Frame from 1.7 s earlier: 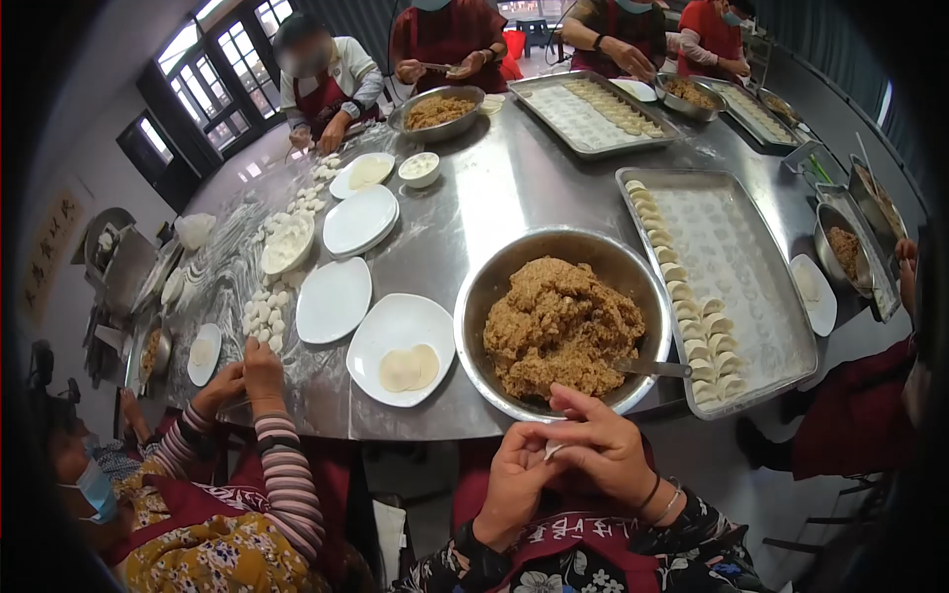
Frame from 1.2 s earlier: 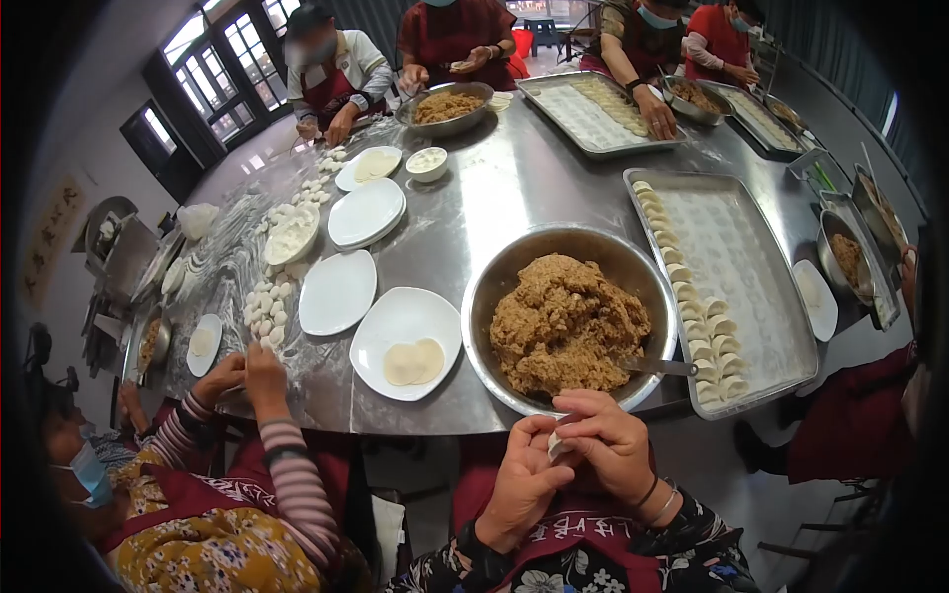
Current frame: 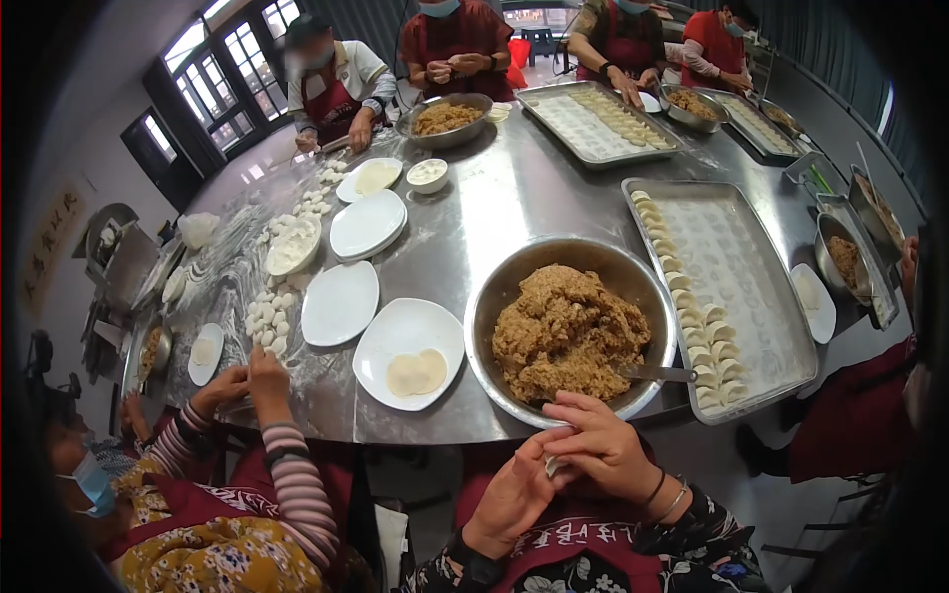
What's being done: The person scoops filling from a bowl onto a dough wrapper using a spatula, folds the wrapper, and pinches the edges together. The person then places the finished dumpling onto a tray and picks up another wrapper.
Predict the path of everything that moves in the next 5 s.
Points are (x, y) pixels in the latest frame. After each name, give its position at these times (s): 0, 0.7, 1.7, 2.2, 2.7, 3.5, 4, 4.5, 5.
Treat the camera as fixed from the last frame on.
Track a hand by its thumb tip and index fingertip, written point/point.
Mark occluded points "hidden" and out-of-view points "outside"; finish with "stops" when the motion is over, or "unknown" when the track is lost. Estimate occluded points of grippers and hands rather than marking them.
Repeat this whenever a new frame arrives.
folded white dumpling: (553, 464) hidden (575, 463) (604, 452) (712, 366) (708, 298) stops
round dough wrapper: (409, 375) (409, 375) (409, 375) (409, 375) (409, 375) (409, 375) (409, 375) (418, 374) (388, 368)
metal spatula: (660, 374) (660, 374) (660, 374) (660, 374) (660, 374) (660, 374) (660, 374) (660, 374) (637, 365)
left hand: (515, 447)/(568, 429) (539, 453)/(582, 450) (529, 443)/(589, 438) (538, 440)/(600, 420) (598, 434)/(635, 407) (400, 404)/(427, 384) (357, 355)/(362, 352) (395, 359)/(393, 355) (373, 363)/(375, 363)
right hand: (565, 452)/(556, 443) (562, 485)/(558, 473) (576, 466)/(562, 449) (596, 465)/(602, 412) (712, 372)/(713, 341) (707, 297)/(704, 291) (709, 301)/(704, 292) (717, 340)/(713, 317) (649, 375)/(645, 358)

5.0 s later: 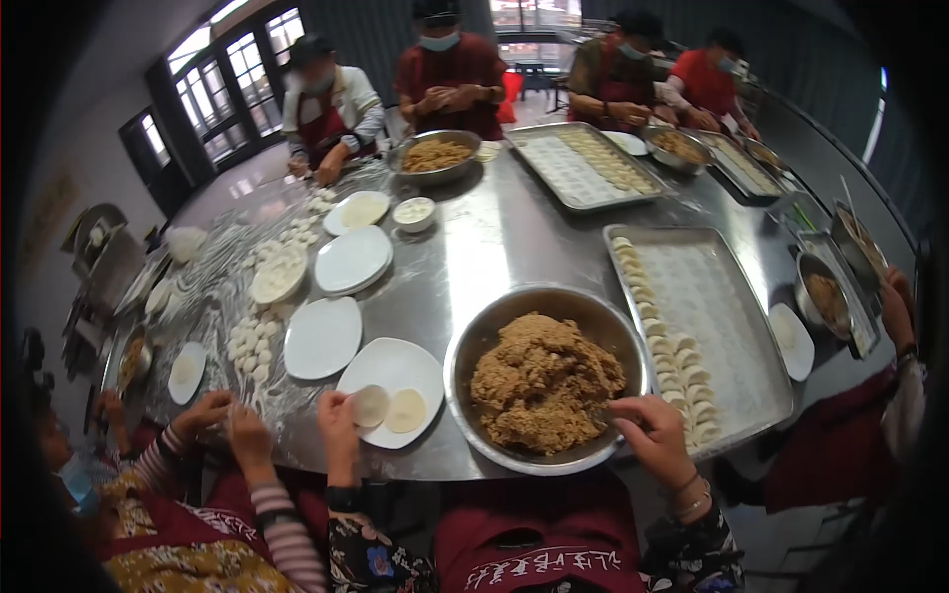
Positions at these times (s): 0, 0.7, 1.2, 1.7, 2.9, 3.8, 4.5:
round dough wrapper: (369, 406) (387, 443) (416, 451) (434, 459) (532, 479) (490, 465) (494, 472)
metal spatula: (609, 414) (621, 411) (595, 421) (611, 423) (629, 430) (558, 486) (558, 478)
left hand: (355, 400)/(357, 400) (375, 448)/(379, 431) (393, 456)/(406, 434) (404, 464)/(423, 443) (505, 479)/(528, 457) (426, 471)/(487, 441) (435, 471)/(495, 447)
right hand: (621, 423)/(617, 408) (625, 445)/(622, 425) (601, 456)/(595, 436) (639, 439)/(631, 430) (659, 427)/(646, 423) (623, 505)/(612, 497) (622, 486)/(610, 478)

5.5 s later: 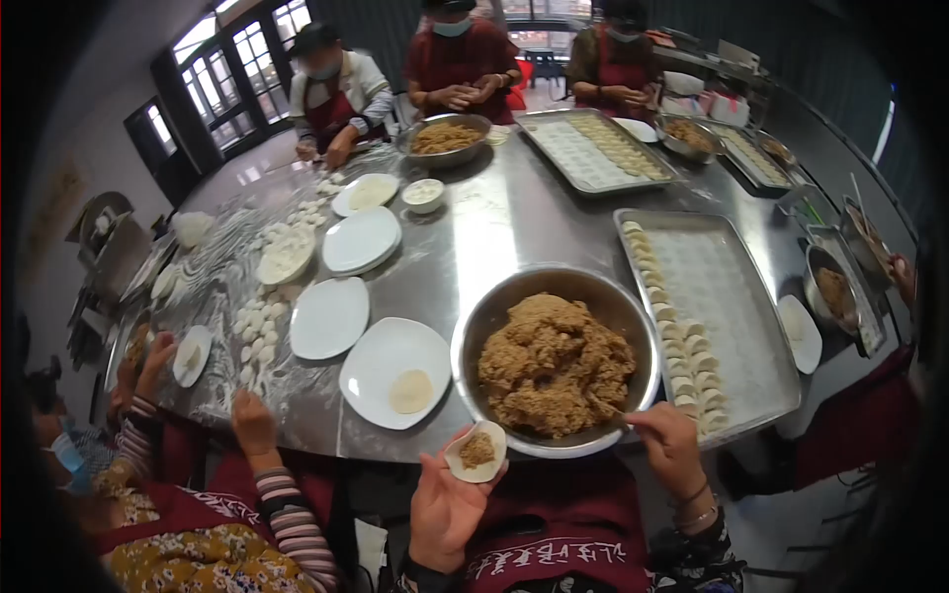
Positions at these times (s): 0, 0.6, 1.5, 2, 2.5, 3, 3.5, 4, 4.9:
round dough wrapper: (476, 452) (537, 473) (538, 476) (522, 471) (523, 472) (522, 476) (522, 471) (524, 479) (527, 478)
metal spatula: (612, 412) (634, 407) stops
left hand: (420, 452)/(469, 427) (490, 463)/(539, 445) (544, 485)/(549, 462) (533, 484)/(526, 448) (540, 484)/(534, 454) (533, 481)/(528, 461) (529, 477)/(530, 455) (538, 487)/(535, 458) (533, 484)/(525, 445)
right hand: (649, 427)/(638, 415) (564, 493)/(563, 484) (550, 477)/(553, 461) (547, 472)/(549, 455) (549, 481)/(552, 466) (548, 481)/(552, 467) (548, 479)/(551, 468) (547, 474)/(552, 462) (547, 483)/(552, 470)

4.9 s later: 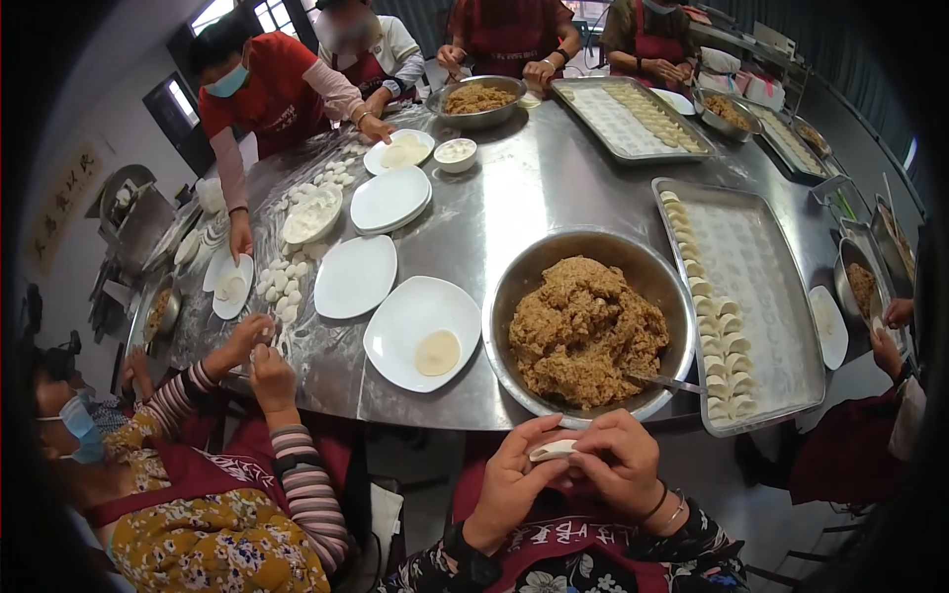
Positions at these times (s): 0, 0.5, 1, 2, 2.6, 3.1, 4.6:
left hand: (561, 457)/(556, 415) (568, 467)/(575, 437) (562, 450)/(565, 415) (560, 452)/(569, 426) (568, 458)/(562, 409) (564, 460)/(544, 404) (577, 462)/(579, 440)
right hand: (576, 457)/(582, 444) (576, 458)/(583, 446) (575, 450)/(583, 439) (571, 449)/(575, 440) (571, 443)/(577, 433) (569, 452)/(572, 433) (573, 467)/(564, 453)

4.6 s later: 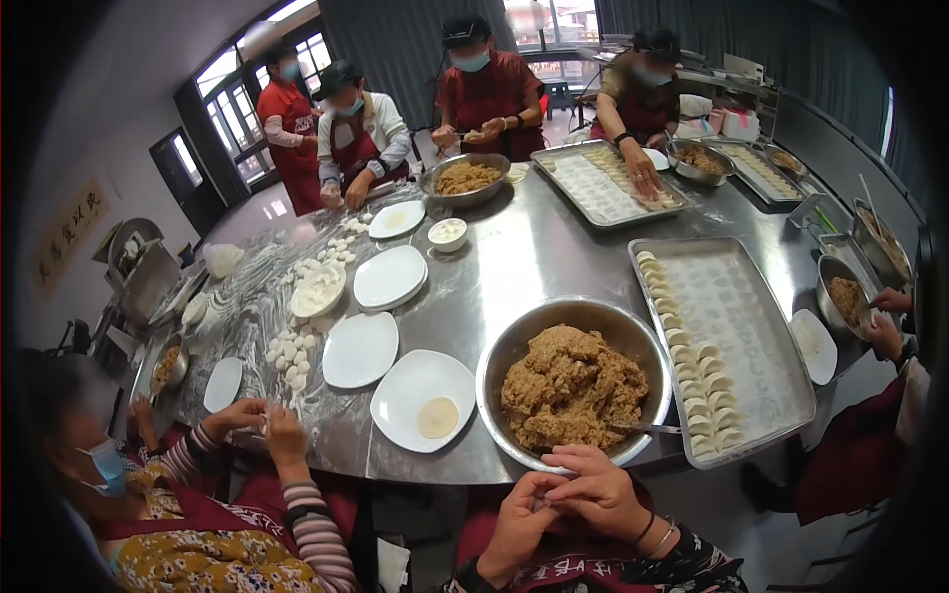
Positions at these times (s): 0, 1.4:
left hand: (564, 502)/(564, 483) (495, 515)/(517, 489)

